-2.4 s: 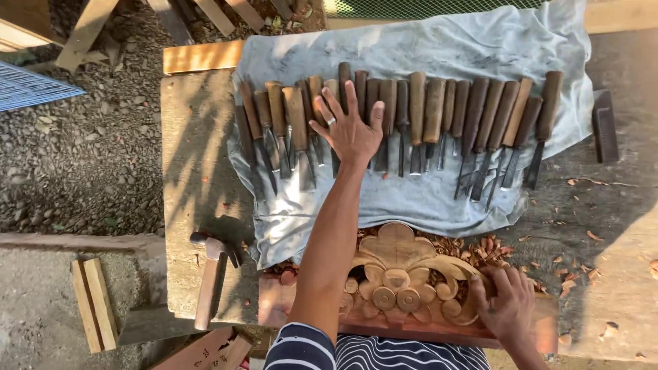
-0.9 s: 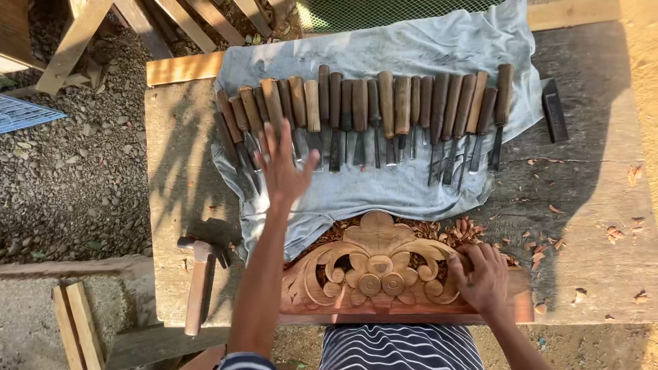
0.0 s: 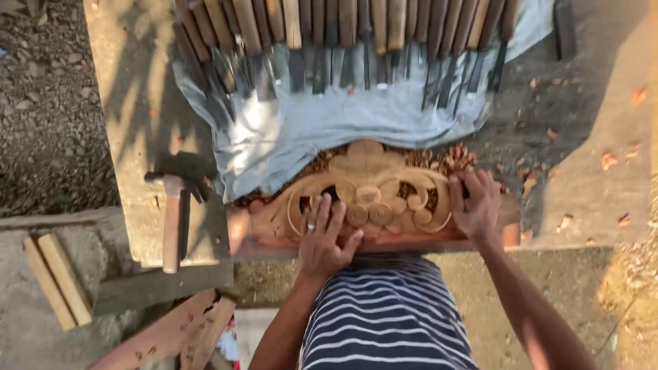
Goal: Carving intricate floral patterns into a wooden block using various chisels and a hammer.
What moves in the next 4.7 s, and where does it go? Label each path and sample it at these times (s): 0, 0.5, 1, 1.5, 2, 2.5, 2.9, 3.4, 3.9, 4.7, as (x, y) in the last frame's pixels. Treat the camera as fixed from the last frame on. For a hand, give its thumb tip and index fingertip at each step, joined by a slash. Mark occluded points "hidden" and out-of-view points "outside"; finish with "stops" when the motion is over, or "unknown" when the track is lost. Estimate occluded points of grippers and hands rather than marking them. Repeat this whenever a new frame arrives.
claw hammer with wooden handle: (174, 212) (174, 212) (174, 212) (147, 214) (110, 249) (117, 256) (121, 251) (118, 250) (122, 243) (211, 293)
narrow chisel with dark handle: (365, 36) (365, 36) (365, 36) (365, 36) (365, 36) (365, 36) (365, 36) (365, 36) (420, 184) (425, 209)
left hand: (361, 234)/(346, 205) (314, 310)/(313, 303) (194, 266)/(191, 264) (161, 214)/(147, 207) (135, 229)/(128, 236) (120, 232)/(128, 237) (127, 229)/(136, 235) (127, 227)/(133, 232) (139, 222)/(140, 225) (226, 275)/(222, 276)
right hand: (453, 175)/(455, 178) (440, 193)/(449, 181) (340, 292)/(340, 277) (376, 248)/(377, 240) (464, 177)/(463, 168) (449, 82)/(451, 77) (362, 66)/(367, 56) (348, 71)/(357, 63) (371, 204)/(371, 202) (392, 227)/(392, 222)

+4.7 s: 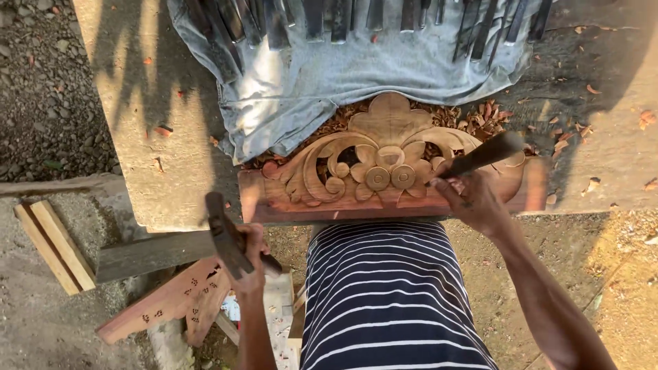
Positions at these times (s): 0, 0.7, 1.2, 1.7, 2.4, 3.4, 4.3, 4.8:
claw hammer with wooden handle: (239, 245) (251, 247) (261, 250) (269, 235) (377, 103) (369, 127) (368, 138) (245, 257)
narrow chisel with dark handle: (465, 164) (403, 132) (386, 128) (388, 128) (385, 137) (383, 146) (483, 156) (361, 250)
left hand: (253, 227)/(247, 228) (280, 235)/(271, 236) (296, 238)/(286, 241) (305, 233)/(296, 230) (385, 107)/(418, 43) (371, 134)/(409, 69) (353, 160)/(386, 101) (290, 261)/(260, 237)
right hand: (434, 181)/(433, 176) (389, 165)/(395, 155) (381, 168)/(384, 155) (382, 167)/(380, 150) (380, 168)/(384, 157) (382, 168)/(385, 155) (469, 155)/(469, 159) (354, 290)/(357, 260)

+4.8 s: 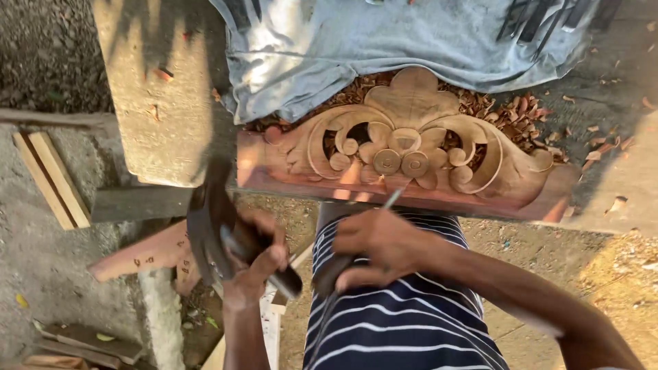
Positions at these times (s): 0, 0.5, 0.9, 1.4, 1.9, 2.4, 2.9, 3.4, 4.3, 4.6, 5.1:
claw hammer with wooden handle: (231, 234) (273, 301) (282, 304) (285, 306) (289, 310) (341, 297) outside (316, 306) (234, 300) (236, 298) (233, 283)
narrow chisel with dark handle: (355, 243) (352, 239) (350, 235) (352, 231) (353, 229) (351, 230) (353, 231) (379, 247) (313, 191) (315, 190) (317, 194)
left hand: (279, 242)/(251, 212) (308, 295)/(295, 298) (317, 302)/(305, 307) (320, 301)/(307, 307) (323, 305)/(309, 311) (348, 297)/(336, 300) (350, 296)/(337, 303) (343, 306)/(325, 298) (275, 276)/(259, 285) (276, 274)/(264, 283) (278, 259)/(262, 268)
right hand: (342, 281)/(349, 249) (333, 258)/(348, 254) (330, 252)/(351, 246) (332, 248)/(353, 244) (332, 245)/(354, 242) (330, 230)/(356, 233) (330, 226)/(356, 232) (364, 257)/(382, 260) (286, 216)/(294, 192) (288, 211)/(305, 197) (291, 217)/(302, 197)

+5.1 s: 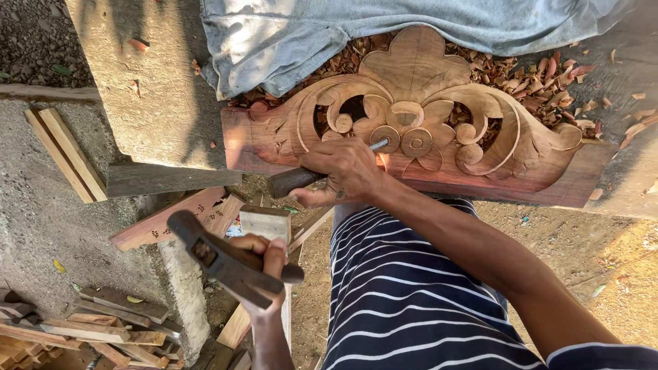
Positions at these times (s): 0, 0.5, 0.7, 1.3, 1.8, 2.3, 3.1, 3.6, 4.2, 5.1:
claw hammer with wooden handle: (231, 264) (273, 215) (218, 253) (237, 247) (287, 234) (266, 259) (236, 284) (240, 283) (243, 286) (219, 328)
narrow chisel with dark handle: (324, 171) (323, 172) (322, 172) (323, 172) (335, 205) (336, 198) (329, 215) (329, 195) (332, 194) (327, 188)
left hand: (279, 241)/(263, 249) (290, 230)/(289, 233) (279, 237)/(271, 241) (293, 245)/(288, 240) (301, 240)/(296, 248) (294, 269)/(292, 263) (278, 275)/(263, 278) (282, 272)/(270, 281) (288, 275)/(273, 282) (283, 283)/(264, 294)
right hand: (293, 197)/(308, 173) (298, 195)/(310, 172) (303, 197)/(309, 170) (309, 196)/(316, 172) (321, 215)/(326, 186) (322, 238)/(338, 209) (314, 256)/(331, 226) (311, 228)/(326, 203) (316, 226)/(329, 201) (316, 213)/(320, 195)

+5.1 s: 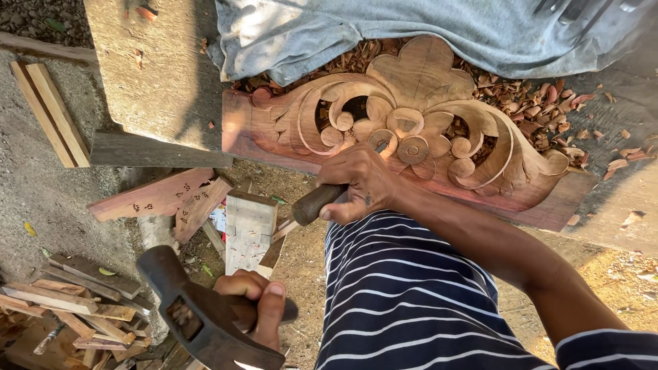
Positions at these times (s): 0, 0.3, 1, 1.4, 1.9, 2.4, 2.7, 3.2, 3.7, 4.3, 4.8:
claw hammer with wooden handle: (218, 317) (268, 260) (201, 219) (223, 151) (241, 116) (294, 147) (336, 172) (494, 295) (506, 323) (577, 336) (571, 314)
narrow chisel with dark handle: (337, 186) (337, 188) (305, 223) (462, 148) (467, 168) (461, 178) (463, 173) hidden hidden hidden hidden
left hand: (284, 277)/(265, 286) (319, 254)/(305, 254) (240, 222)/(235, 230) (243, 182)/(233, 174) (253, 158)/(239, 141) (292, 176)/(294, 162) (317, 200)/(337, 184) (427, 262)/(548, 269) (446, 279)/(577, 312) (455, 279)/outside (462, 283)/outside
right hand: (325, 211)/(328, 192) (328, 209)/(328, 192) (319, 246)/(323, 220) (420, 151)/(445, 139) (406, 150)/(413, 145) (407, 156)/(416, 150) (407, 156)/(415, 148) (395, 165)/(420, 150) (444, 153)/(460, 144) (416, 212)/(421, 204) (418, 168)/(441, 166)

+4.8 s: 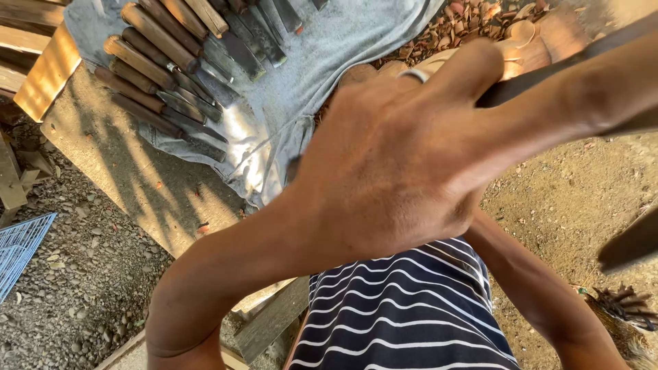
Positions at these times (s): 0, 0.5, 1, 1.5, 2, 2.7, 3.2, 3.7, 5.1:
claw hammer with wooden handle: (524, 84) (440, 147) (347, 137) (327, 220) (339, 219) (344, 224) (347, 284) (360, 281) (415, 300)
narrow chisel with dark handle: hidden hidden (419, 41) (408, 114) (406, 117) (430, 34) (411, 214) (407, 208) (409, 198)
left hand: (477, 153)/(557, 99) (432, 138)/(507, 95) (343, 170)/(357, 110) (338, 230)/(310, 205) (349, 229)/(322, 207) (353, 230)/(325, 208) (368, 271)/(318, 277) (384, 267)/(328, 276) (434, 276)/(416, 286)
right hand: (422, 141)/(434, 124) (402, 171)/(397, 141) (408, 83)/(413, 81) (412, 132)/(416, 112) (416, 139)/(418, 96) (424, 72)/(417, 29) (422, 244)/(415, 220) (429, 250)/(419, 206) (427, 218)/(409, 202)

